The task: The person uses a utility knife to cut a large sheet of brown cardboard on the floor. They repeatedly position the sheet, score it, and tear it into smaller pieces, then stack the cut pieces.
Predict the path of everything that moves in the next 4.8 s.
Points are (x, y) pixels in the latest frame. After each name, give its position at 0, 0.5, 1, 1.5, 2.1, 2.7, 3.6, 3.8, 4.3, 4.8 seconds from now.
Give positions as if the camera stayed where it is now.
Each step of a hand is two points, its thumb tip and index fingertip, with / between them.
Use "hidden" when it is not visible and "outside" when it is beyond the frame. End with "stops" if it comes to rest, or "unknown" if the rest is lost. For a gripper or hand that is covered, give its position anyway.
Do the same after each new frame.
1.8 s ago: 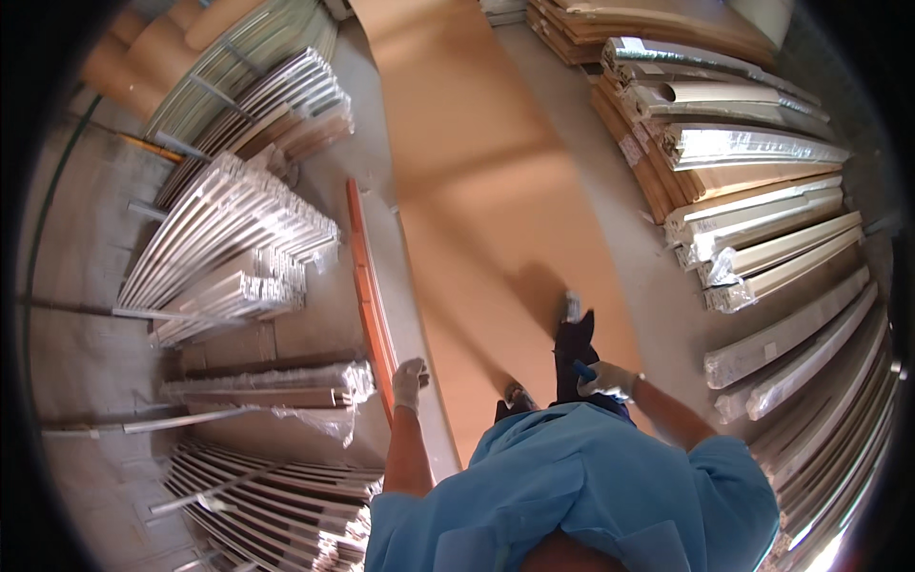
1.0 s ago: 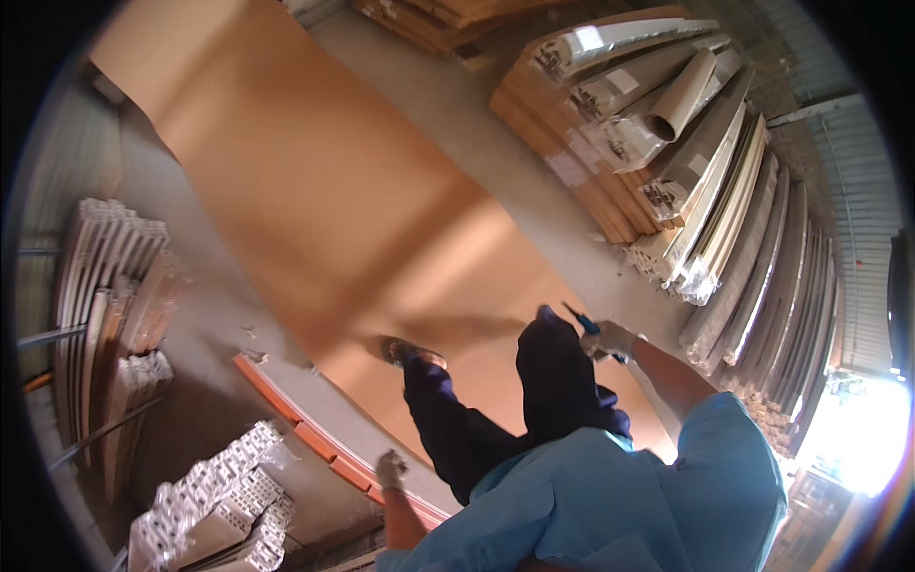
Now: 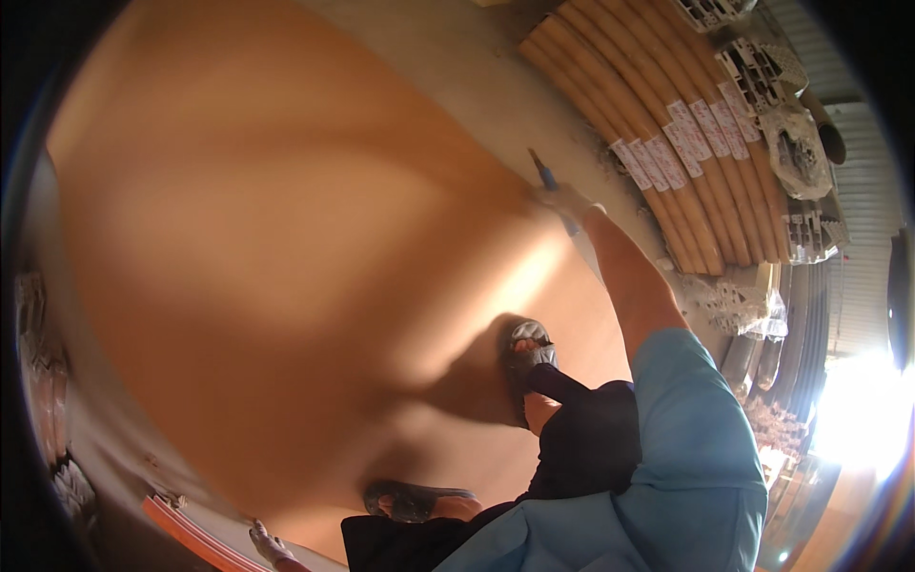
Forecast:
blue utility knife: (553, 187) (565, 185) (564, 190) (562, 170) (452, 274) (481, 238) (273, 509) (270, 511) (274, 510) (278, 509)
left hand: (251, 519)/(249, 525) (257, 517)/(250, 523) (256, 515)/(250, 521) (259, 516)/(253, 523) (264, 515)/(256, 518) (279, 511)/(267, 517) (275, 509)/(261, 510) stops
right hand: (533, 193)/(538, 197) (551, 188)/(555, 194) (548, 189)/(549, 198) (544, 179)/(550, 173) (459, 295)/(454, 277) (490, 260)/(480, 233) (288, 505)/(267, 499) (285, 503)/(265, 502) (291, 502)/(272, 503) (295, 501)/(271, 499)

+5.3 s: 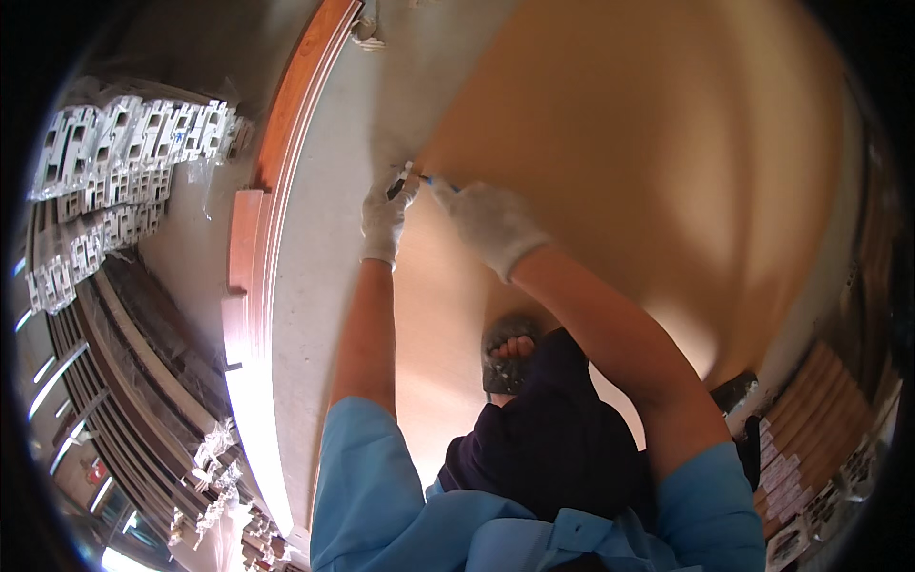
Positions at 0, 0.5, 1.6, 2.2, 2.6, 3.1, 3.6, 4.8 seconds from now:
blue utility knife: (446, 186) (523, 223) (673, 335) (752, 397) (778, 458) (774, 415) (806, 418) (562, 254)
large brown cardboard sheet: (636, 129) (636, 129) (636, 129) (636, 129) (636, 129) (643, 159) (655, 166) (606, 169)
left hand: (417, 180)/(401, 167) (414, 177)/(402, 169) (609, 251)/(616, 232) (606, 248)/(608, 228) (607, 250)/(606, 226) (616, 290)/(623, 238) (616, 287)/(626, 244) (427, 128)/(418, 108)
right hand: (471, 211)/(451, 180) (561, 258)/(539, 223) (636, 317)/(637, 307) (724, 385)/(720, 369) (768, 417)/(770, 418) (785, 370)/(779, 381) (814, 383)/(815, 388) (511, 231)/(509, 228)

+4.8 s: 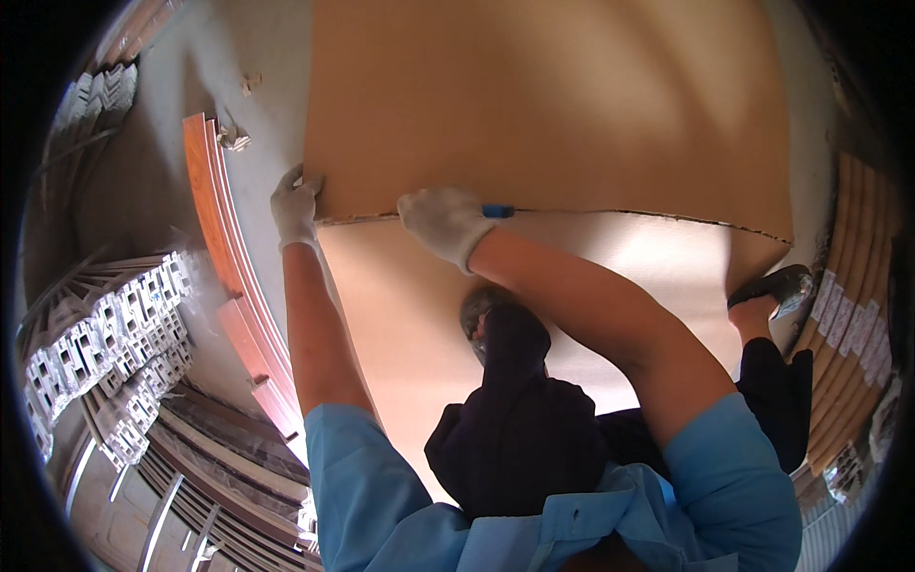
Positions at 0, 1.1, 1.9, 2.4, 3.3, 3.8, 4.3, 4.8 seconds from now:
blue utility knife: (489, 212) (602, 240) (719, 242) (847, 285) (760, 226) (698, 207) (712, 234) (702, 242)
large brown cardboard sheet: (543, 93) (550, 102) (571, 88) (593, 76) (594, 68) (585, 69) (583, 83) (583, 83)
long silver aluminium bar: hidden hidden (581, 203) (581, 203) (621, 199) (608, 199) (599, 222) (597, 230)
left hand: (319, 176)/(306, 164) (392, 184)/(398, 164) (490, 155)/(511, 125) (495, 135)/(525, 113) (523, 183)/(517, 163) (529, 192)/(533, 167) (522, 223)/(521, 201) (561, 221)/(548, 194)
right hand: (425, 221)/(425, 218) (531, 231)/(529, 224) (656, 222)/(659, 216) (805, 258)/(807, 245) (701, 209)/(698, 186) (690, 218)/(693, 192) (696, 239)/(704, 213) (688, 233)/(696, 218)

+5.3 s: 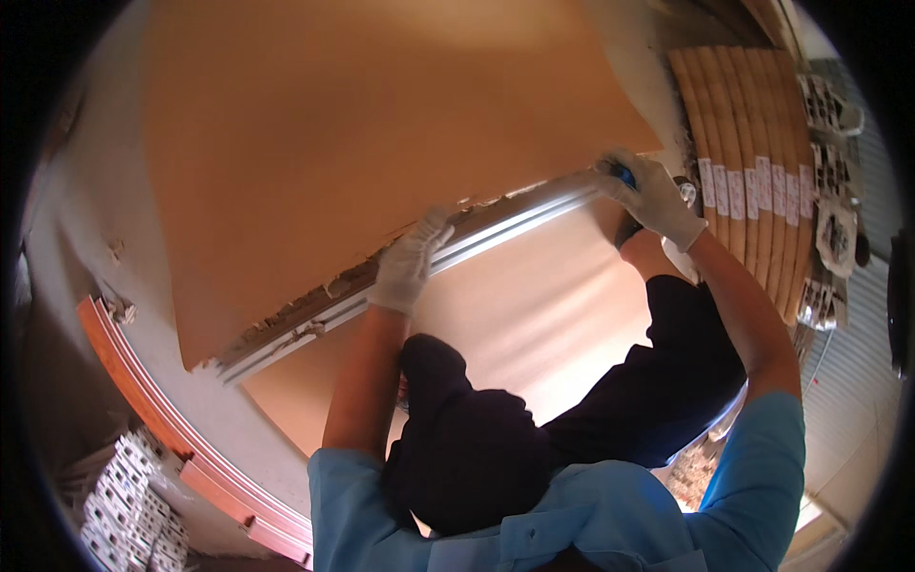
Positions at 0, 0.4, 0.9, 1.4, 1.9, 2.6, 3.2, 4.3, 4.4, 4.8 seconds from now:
blue utility knife: (625, 174) (644, 240) (579, 178) (571, 224) (565, 250) (593, 224) (577, 225) hidden hidden hidden
large brown cardboard sheet: (372, 114) (382, 59) outside (461, 27) (443, 26) (444, 24) (431, 50) hidden hidden hidden
left hand: (431, 209)/(432, 194) (454, 167)/(469, 174) (429, 112)/(460, 110) (489, 174)/(502, 169) (536, 153)/(540, 149) (536, 163)/(536, 154) (392, 196)/(404, 174) unknown
right hand: (597, 178)/(602, 168) (645, 163)/(630, 179) (590, 116)/(582, 120) (585, 151)/(579, 156) (569, 181)/(569, 188) (627, 149)/(594, 165) (599, 139)/(567, 155) unknown

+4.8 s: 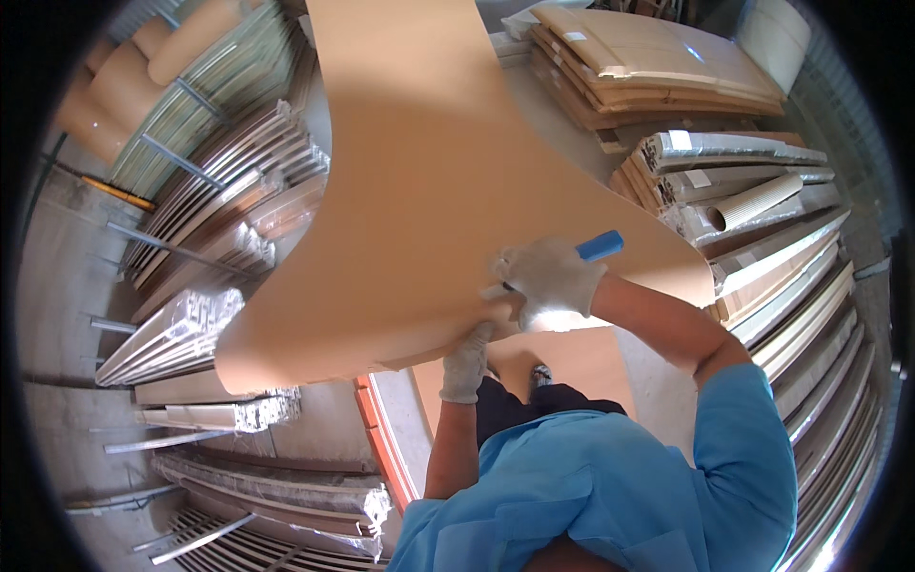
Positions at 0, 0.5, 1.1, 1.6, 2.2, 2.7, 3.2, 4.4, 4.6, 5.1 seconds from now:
blue utility knife: (583, 253) (589, 425) outside outside outside outside outside outside outside outside
large brown cardboard sheet: (450, 186) (439, 284) (503, 374) (560, 504) outside outside outside outside outside outside
left hand: (485, 324)/(481, 312) (455, 478)/(490, 473) (521, 549)/(522, 542) outside outside outside outside outside outside outside
right hand: (523, 314)/(513, 278) (525, 447)/(529, 442) (635, 545)/(618, 538) outside outside outside outside outside outside outside

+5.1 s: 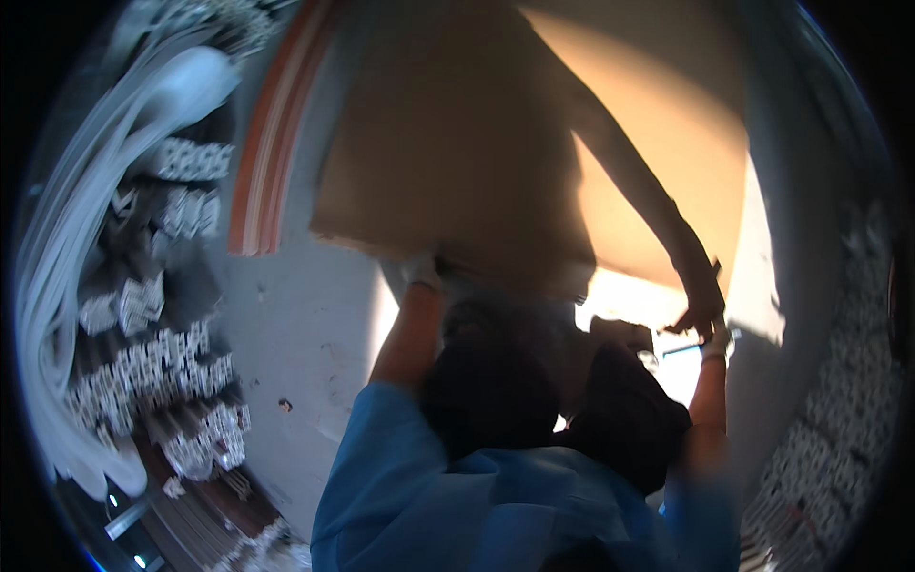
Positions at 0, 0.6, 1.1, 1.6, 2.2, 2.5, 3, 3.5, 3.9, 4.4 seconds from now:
blue utility knife: (689, 347) (677, 355) (680, 352) (681, 350) (694, 360) (705, 345) (737, 358) hidden hidden hidden
large brown cardboard sheet: (536, 136) (564, 128) (567, 85) (568, 116) (568, 124) (545, 163) stops
left hand: (433, 238)/(421, 236) (413, 242)/(422, 240) (423, 253)/(404, 240) (411, 247)/(411, 243) (411, 243)/(419, 243) (414, 274)/(415, 289) (457, 293)/(454, 279) unknown
right hand: (716, 310)/(712, 305) (705, 310)/(708, 316) (712, 310)/(712, 312) (707, 306)/(706, 315) (714, 300)/(722, 302) (736, 289)/(732, 281) (772, 243)/(750, 230) unknown

